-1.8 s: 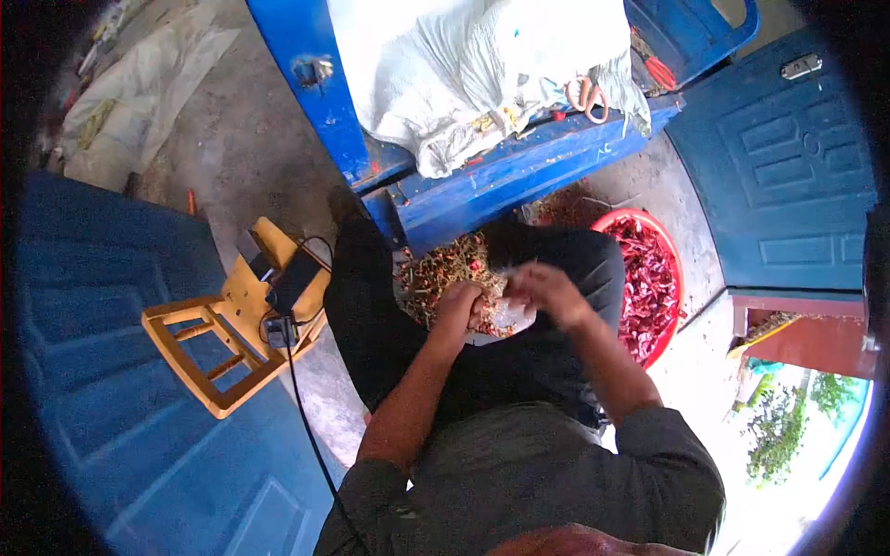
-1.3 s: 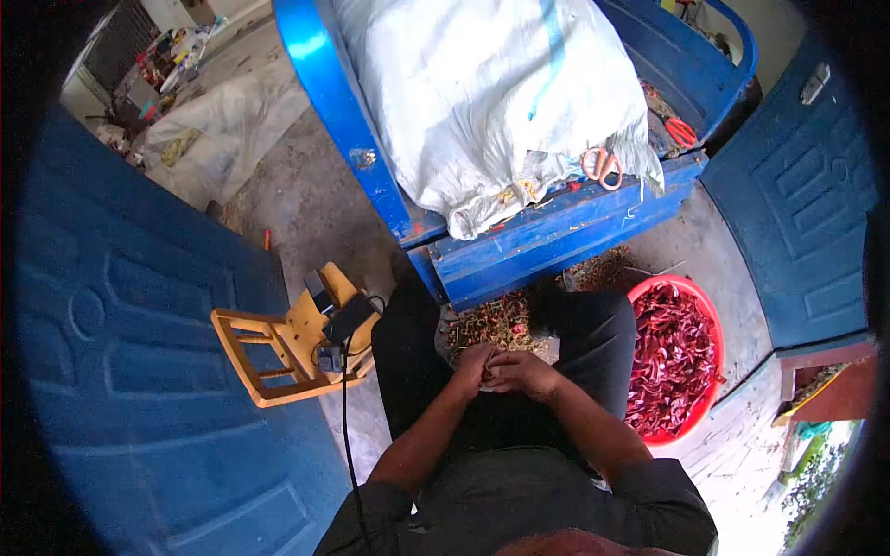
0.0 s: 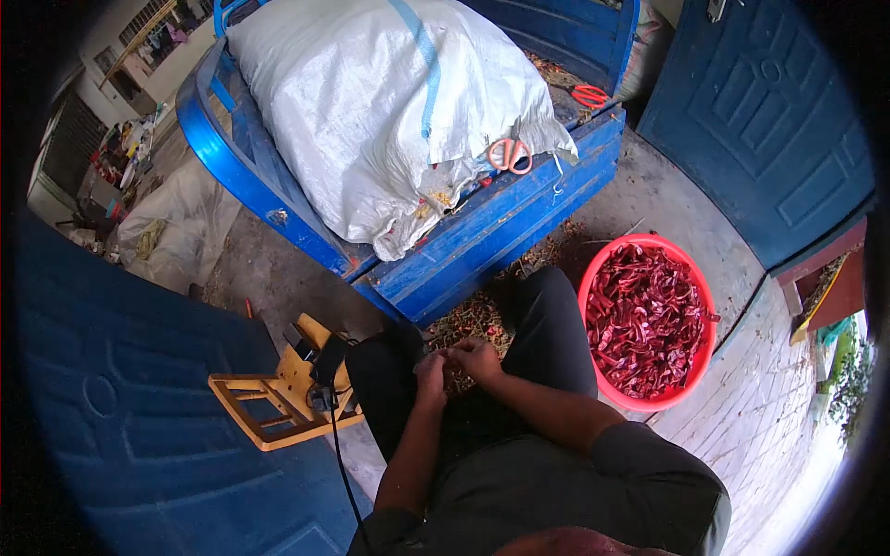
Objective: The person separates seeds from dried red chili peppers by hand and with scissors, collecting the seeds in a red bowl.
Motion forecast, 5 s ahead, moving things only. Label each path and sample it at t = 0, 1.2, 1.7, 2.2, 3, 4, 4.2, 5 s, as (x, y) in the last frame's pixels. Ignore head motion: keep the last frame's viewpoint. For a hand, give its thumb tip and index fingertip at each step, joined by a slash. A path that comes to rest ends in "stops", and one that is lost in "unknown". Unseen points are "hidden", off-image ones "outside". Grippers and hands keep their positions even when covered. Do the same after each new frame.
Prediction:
small dried red chili pepper: hidden hidden (458, 366) (457, 357) (456, 343) hidden hidden hidden
left hand: (440, 356)/(449, 352) (452, 361)/(454, 359) (454, 364)/(459, 358) (453, 357)/(456, 353) (449, 347)/(453, 341) (467, 354)/(473, 352) (465, 354)/(473, 351) (463, 347)/(473, 346)
right hand: (451, 351)/(455, 350) (457, 347)/(457, 348) (456, 353)/(458, 347) (463, 360)/(461, 352) (455, 351)/(455, 339) (476, 362)/(478, 354) (478, 364)/(479, 355) (470, 358)/(476, 351)

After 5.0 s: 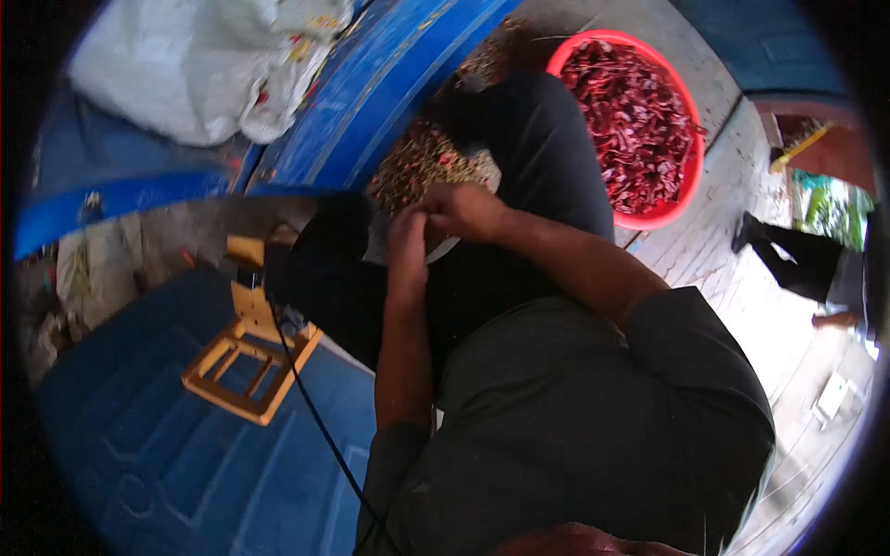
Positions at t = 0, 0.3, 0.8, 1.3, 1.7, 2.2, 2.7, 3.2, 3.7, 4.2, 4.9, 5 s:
pink-handled scissors: hidden hidden hidden hidden hidden outside outside (540, 216) (521, 201) (511, 207) (514, 217) (513, 218)
small dried red chili pepper: hidden hidden (425, 208) (420, 197) (420, 202) (424, 203) (416, 206) (443, 219) (434, 231) (427, 230) stops
left hand: (419, 211)/(431, 204) (415, 209)/(424, 199) (417, 215)/(421, 202) (409, 205)/(414, 196) (408, 208)/(413, 199) (415, 208)/(420, 199) (407, 207)/(417, 201) (433, 219)/(444, 215) (425, 232)/(433, 224) (418, 232)/(428, 224) stops
right hand: (433, 223)/(437, 209) (433, 213)/(437, 202) (431, 213)/(429, 196) (424, 202)/(423, 191) (429, 213)/(423, 199) outside outside (544, 248)/(540, 223) (522, 238)/(513, 211) (495, 263)/(504, 220) stops

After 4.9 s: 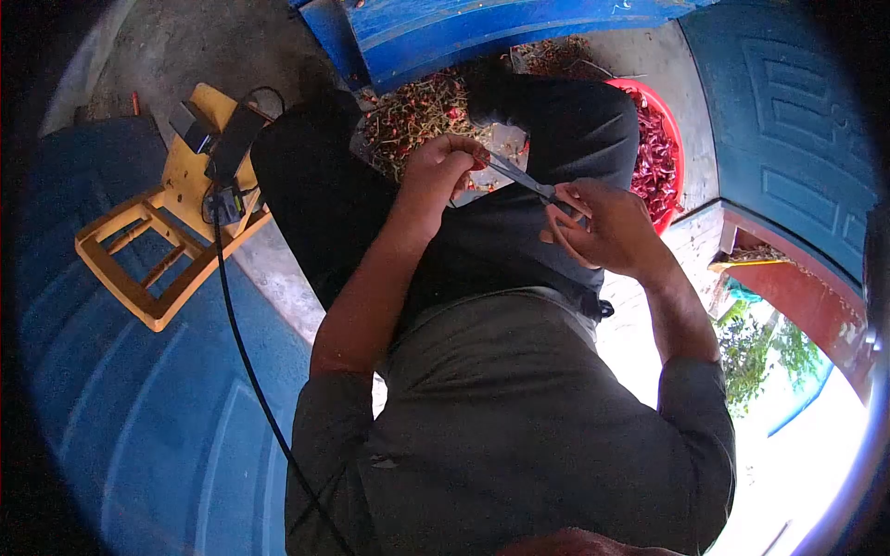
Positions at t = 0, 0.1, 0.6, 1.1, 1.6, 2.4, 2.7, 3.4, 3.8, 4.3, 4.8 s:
pink-handled scissors: (547, 193) (546, 194) (542, 196) (541, 193) (540, 189) (531, 190) (531, 188) (550, 166) (573, 162) (537, 202) (516, 182)
small dried red chili pepper: (478, 161) (479, 162) (478, 162) (479, 157) (481, 154) (474, 159) (476, 156) (491, 140) (490, 150) stops
left hand: (469, 160)/(481, 155) (470, 162)/(482, 157) (471, 159)/(483, 156) (470, 158)/(482, 150) (471, 153)/(482, 146) (468, 159)/(480, 153) (467, 157)/(480, 152) (480, 145)/(490, 140) (480, 158)/(489, 153) (473, 153)/(481, 146) (474, 151)/(483, 144)
right hand: (556, 224)/(568, 194) (556, 225)/(566, 191) (553, 218)/(559, 200) (549, 211)/(562, 199) (540, 207)/(555, 190) (531, 210)/(550, 195) (533, 208)/(552, 197) (564, 176)/(573, 159) (568, 181)/(574, 174) (532, 245)/(542, 220) (503, 226)/(518, 195)

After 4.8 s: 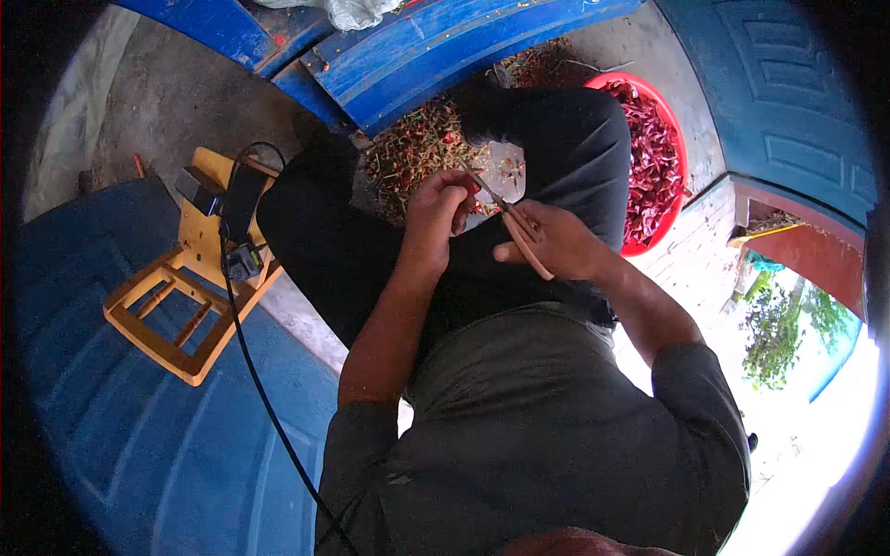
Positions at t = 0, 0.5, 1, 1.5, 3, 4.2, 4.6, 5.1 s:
pink-handled scissors: (508, 213) (547, 176) outside outside stops
left hand: (462, 191)/(470, 181) (465, 189)/(473, 182) (460, 188)/(465, 179) (464, 188)/(471, 185) (461, 187)/(467, 188) (443, 187)/(450, 187) (452, 193)/(457, 192) (445, 198)/(451, 196)
right hand: (497, 261)/(511, 225) (545, 206)/(558, 195) outside (481, 211)/(466, 164) outside outside outside outside

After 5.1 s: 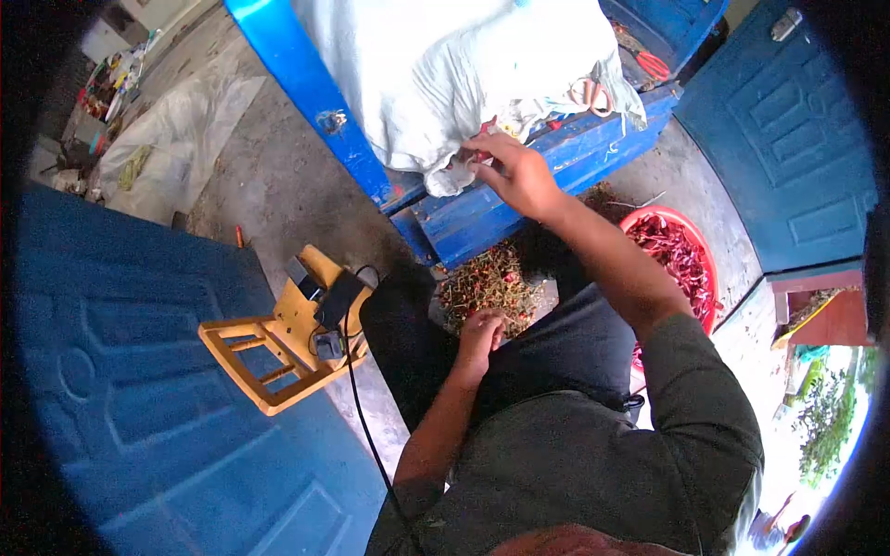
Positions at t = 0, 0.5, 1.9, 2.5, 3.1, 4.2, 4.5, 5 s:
long dried red chili pepper: (480, 154) hidden (528, 315) (525, 300) (523, 286) (504, 285) (514, 299) hidden
left hand: (499, 318)/(504, 317) (522, 318)/(526, 316) (531, 300)/(531, 291) (502, 317)/(504, 312) (513, 288)/(516, 287) (496, 291)/(500, 288) (510, 296)/(513, 299) (519, 298)/(524, 304)
right hand: (477, 171)/(473, 154) (533, 306)/(527, 303) (543, 287)/(536, 291) (508, 312)/(508, 310) (530, 270)/(525, 276) (524, 288)/(526, 267) (523, 284)/(519, 275) (653, 235)/(659, 221)

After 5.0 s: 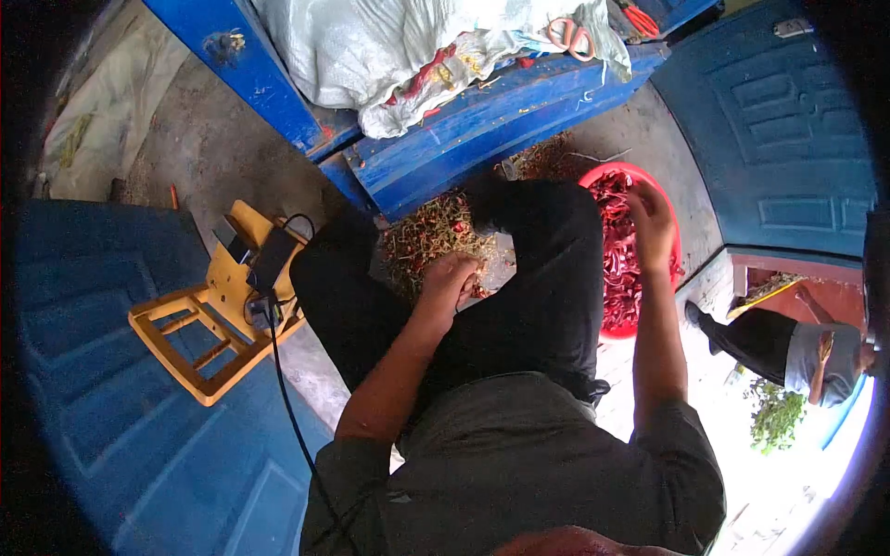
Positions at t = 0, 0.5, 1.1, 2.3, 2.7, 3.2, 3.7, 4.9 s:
dark red dried chili pepper: hidden hidden hidden (442, 291) (445, 282) (449, 272) (455, 275) (485, 237)
left hand: (473, 262)/(479, 268) (445, 263)/(449, 266) (453, 264)/(455, 269) (428, 257)/(441, 258) (441, 256)/(448, 261) (441, 254)/(449, 258) (456, 260)/(459, 268) (473, 245)/(482, 239)
right hand: (633, 198)/(640, 184) (415, 74)/(434, 66) (421, 82)/(441, 72) (457, 290)/(454, 275) (453, 263)/(460, 258) (455, 249)/(455, 253) (460, 249)/(459, 255) (501, 210)/(498, 218)

